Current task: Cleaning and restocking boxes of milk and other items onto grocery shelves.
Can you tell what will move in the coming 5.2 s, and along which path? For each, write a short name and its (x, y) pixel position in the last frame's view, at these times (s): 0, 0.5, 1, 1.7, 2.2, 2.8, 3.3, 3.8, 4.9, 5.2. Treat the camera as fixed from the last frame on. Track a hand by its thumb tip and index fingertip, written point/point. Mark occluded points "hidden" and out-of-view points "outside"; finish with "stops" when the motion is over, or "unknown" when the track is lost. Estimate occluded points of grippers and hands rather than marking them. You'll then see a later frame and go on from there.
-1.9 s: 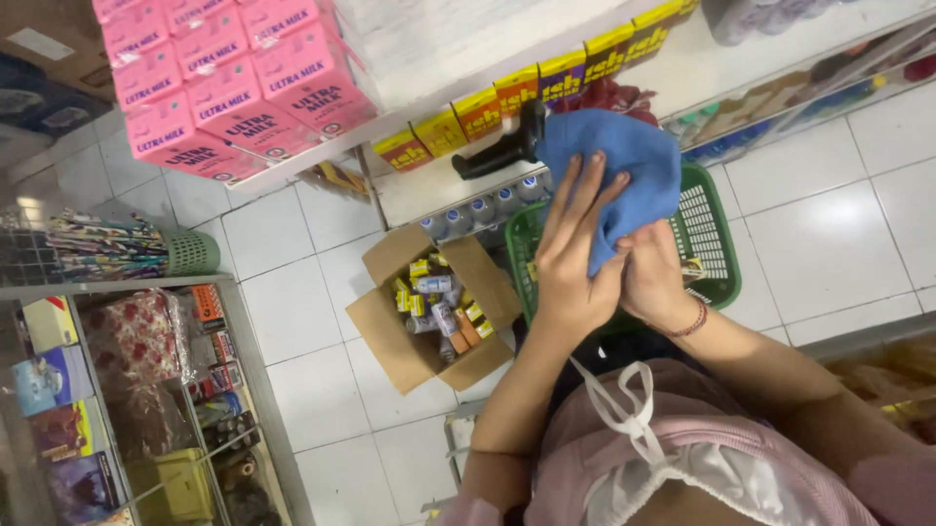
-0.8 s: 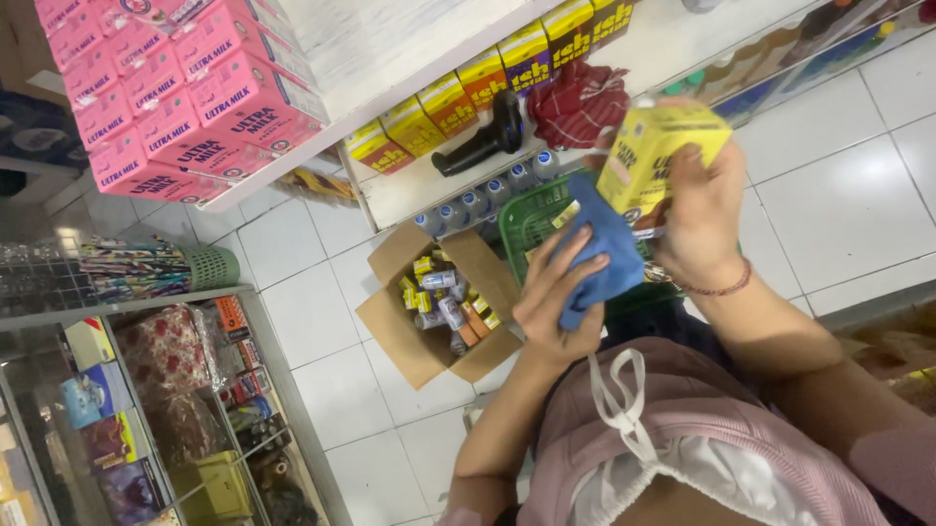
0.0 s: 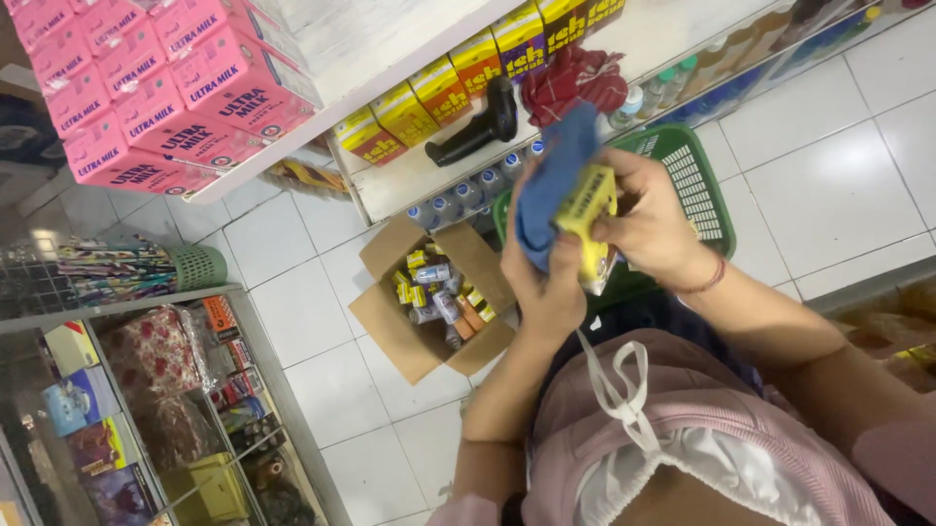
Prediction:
blue cloth: (553, 183) (608, 222) (599, 167) (412, 166) (407, 179) stops
red checked cloth: (573, 83) (573, 83) (573, 83) (573, 83) (573, 83) (780, 150) outside outside outside hidden
yellow Ultra Milk carton: (588, 222) (641, 155) (632, 192) (711, 179) (709, 214) (714, 206) (768, 155) (763, 279) (818, 222) (783, 203)
left hand: (577, 236)/(542, 168) (639, 283)/(634, 235) (611, 235)/(587, 172) (428, 194)/(399, 179) (535, 153)/(515, 116) (731, 243)/(701, 168) (759, 276)/(751, 200) (757, 278)/(780, 200) (729, 323)/(744, 300) (759, 235)/(754, 195)
right hand: (600, 232)/(582, 180) (704, 146)/(617, 129) (647, 161)/(591, 141) (741, 139)/(687, 143) (756, 185)/(700, 180) (688, 217)/(695, 174) (759, 180)/(734, 131) (739, 278)/(733, 268) (892, 248)/(837, 191) (778, 216)/(756, 186)

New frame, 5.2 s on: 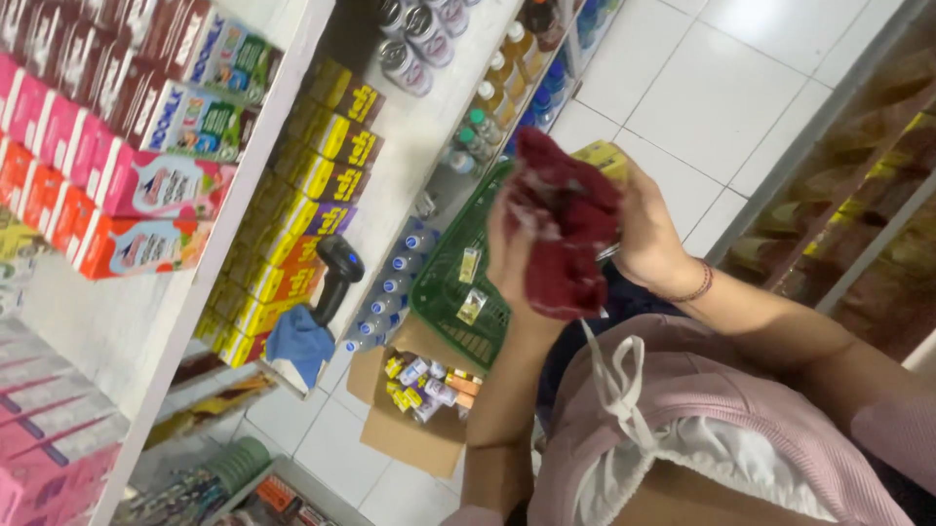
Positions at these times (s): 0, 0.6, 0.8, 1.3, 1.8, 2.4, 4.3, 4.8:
red checked cloth: (563, 222) (391, 175) (394, 173) (407, 179) stops
black barcode scanner: (336, 275) (336, 275) (336, 275) (351, 244) (407, 302) (419, 322) (363, 244) (363, 244)
yellow Ultra Milk carton: (603, 172) (561, 139) (551, 151) (566, 174) (533, 184) (523, 192) hidden hidden
left hand: (575, 232)/(546, 207) (434, 187)/(386, 148) (422, 204)/(382, 166) (377, 262)/(343, 235) (465, 307)/(453, 301) (481, 325)/(462, 308) unknown
right hand: (599, 191)/(579, 165) (577, 98)/(514, 136) (562, 129)/(498, 141) (559, 186)/(527, 156) (520, 206)/(494, 164) (512, 213)/(491, 182) outside (570, 298)/(520, 317)

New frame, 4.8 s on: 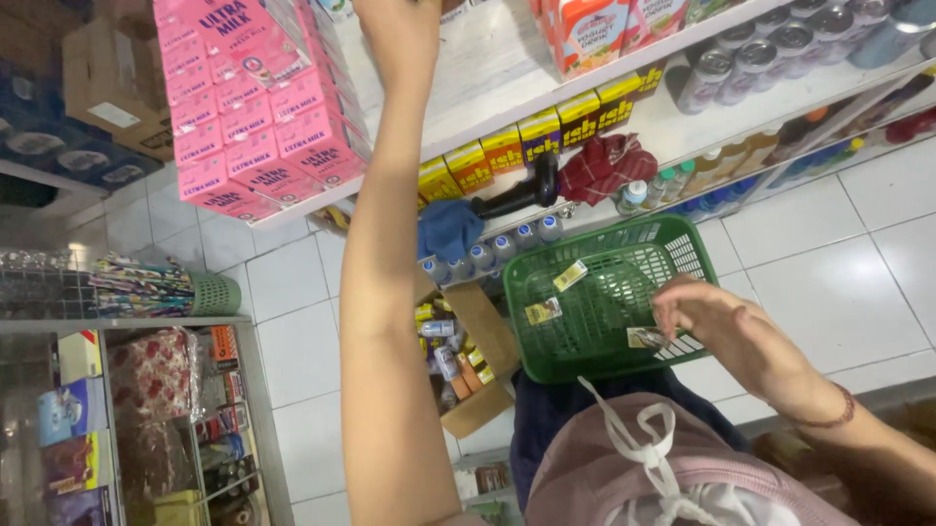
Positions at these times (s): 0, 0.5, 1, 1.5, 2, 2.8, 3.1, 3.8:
black barcode scanner: (524, 191) (524, 191) (524, 191) (524, 191) (524, 191) (595, 258) (615, 314) (624, 319)
yellow Ultra Milk carton: (543, 311) (543, 311) (543, 311) (505, 295) (590, 252) (727, 161) (740, 157) (740, 166)
right hand: (740, 312)/(658, 311) (663, 310)/(651, 303) (685, 350)/(678, 342) (687, 351)/(680, 343) (630, 302)/(612, 319) (709, 193)/(691, 184) (738, 189)/(691, 186) (735, 207)/(680, 197)

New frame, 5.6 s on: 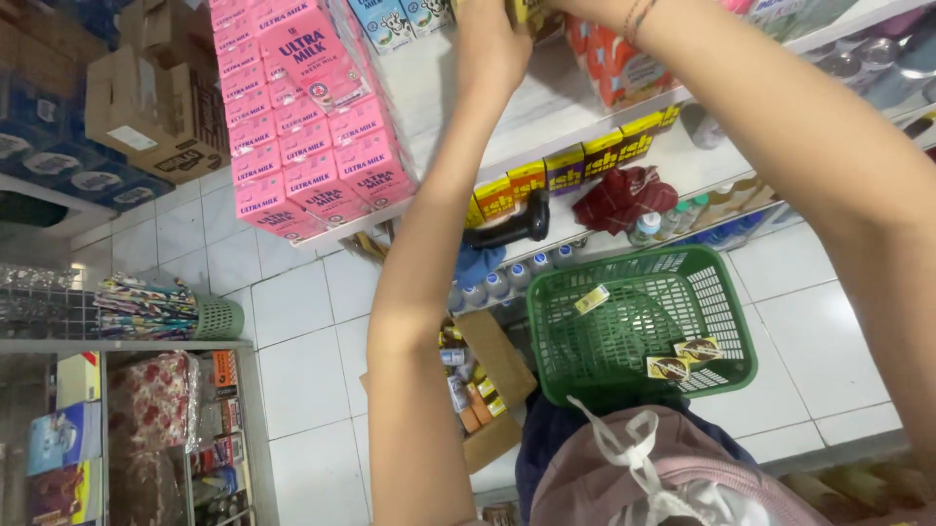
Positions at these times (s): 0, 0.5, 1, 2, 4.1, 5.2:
yellow Ultra Milk carton: (591, 300) (591, 300) (591, 300) (602, 334) hidden hidden
yellow Ultra Milk carton: (667, 368) (667, 368) (667, 368) (667, 368) (667, 368) (647, 386)
yellow Ultra Milk carton: (698, 351) (698, 351) (698, 351) (698, 351) (698, 351) (675, 369)
left hand: (518, 22)/outside (520, 47)/(518, 33) (577, 247)/(569, 230) (621, 325)/(609, 326) (560, 284)/(563, 273) (667, 406)/(676, 390)

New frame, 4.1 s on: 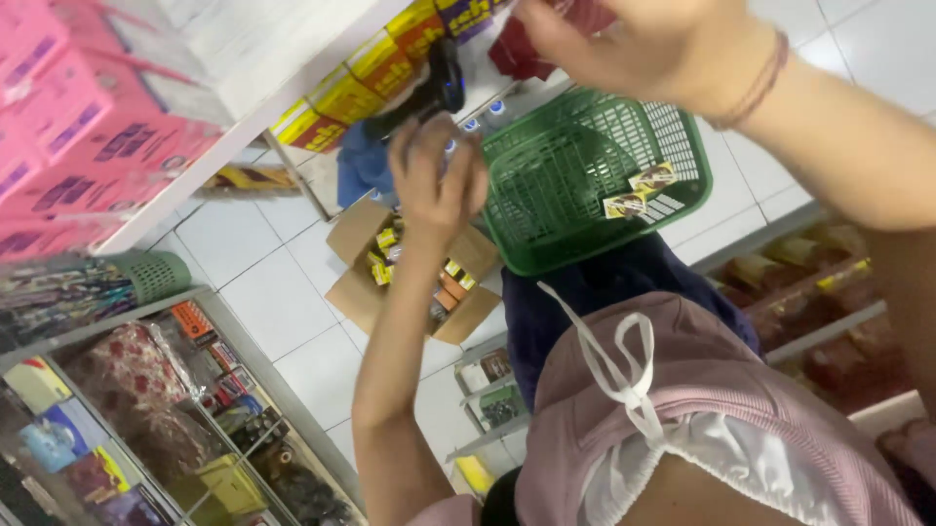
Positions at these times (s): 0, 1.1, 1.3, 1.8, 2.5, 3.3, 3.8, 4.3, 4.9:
yellow Ultra Milk carton: (623, 206) (608, 217) (606, 225) (602, 234) (576, 209) (505, 384) (461, 382) (459, 357) outside
yellow Ultra Milk carton: (651, 178) (634, 193) (637, 203) (645, 204) (666, 165) (606, 253) outside outside outside
left hand: (467, 147)/(462, 133) (629, 232)/(638, 213) (632, 228)/(636, 220) (641, 225)/(637, 217) (559, 205)/(582, 166) (527, 375)/(493, 273) (478, 362)/(439, 299) (475, 337)/(425, 259) outside
right hand: (599, 45)/(580, 15) (649, 193)/(636, 182) (652, 199)/(646, 184) (652, 209)/(655, 200) (705, 170)/(687, 161) (592, 248)/(559, 112) outside outside outside

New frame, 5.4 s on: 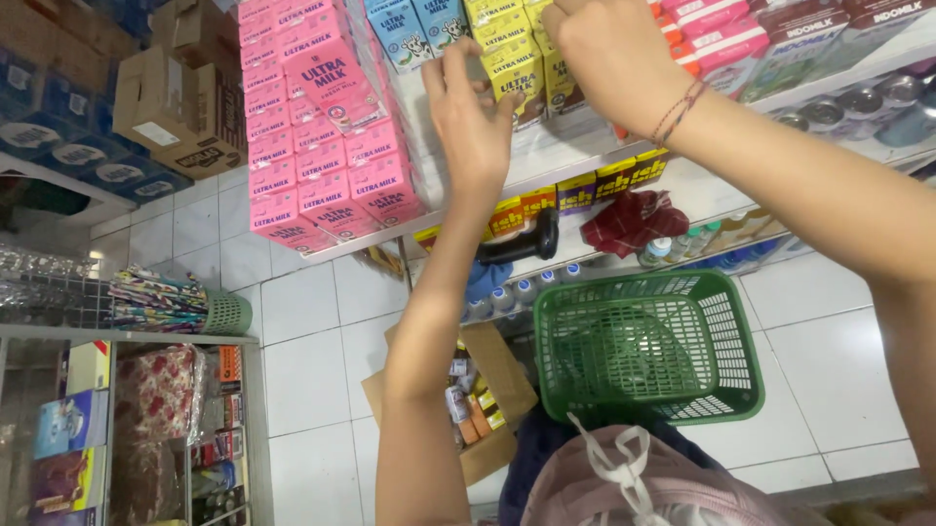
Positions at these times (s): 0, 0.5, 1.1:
green plastic basket: (646, 349) (646, 349) (625, 369)
yellow Ultra Milk carton: (515, 80) (537, 118) (537, 118)
yellow Ultra Milk carton: (560, 70) (585, 109) (585, 109)
left hand: (516, 97)/(483, 44) (558, 223)/(550, 199) (552, 397)/(535, 366)
right hand: (579, 45)/(571, 37) (635, 202)/(635, 185) (702, 396)/(725, 378)

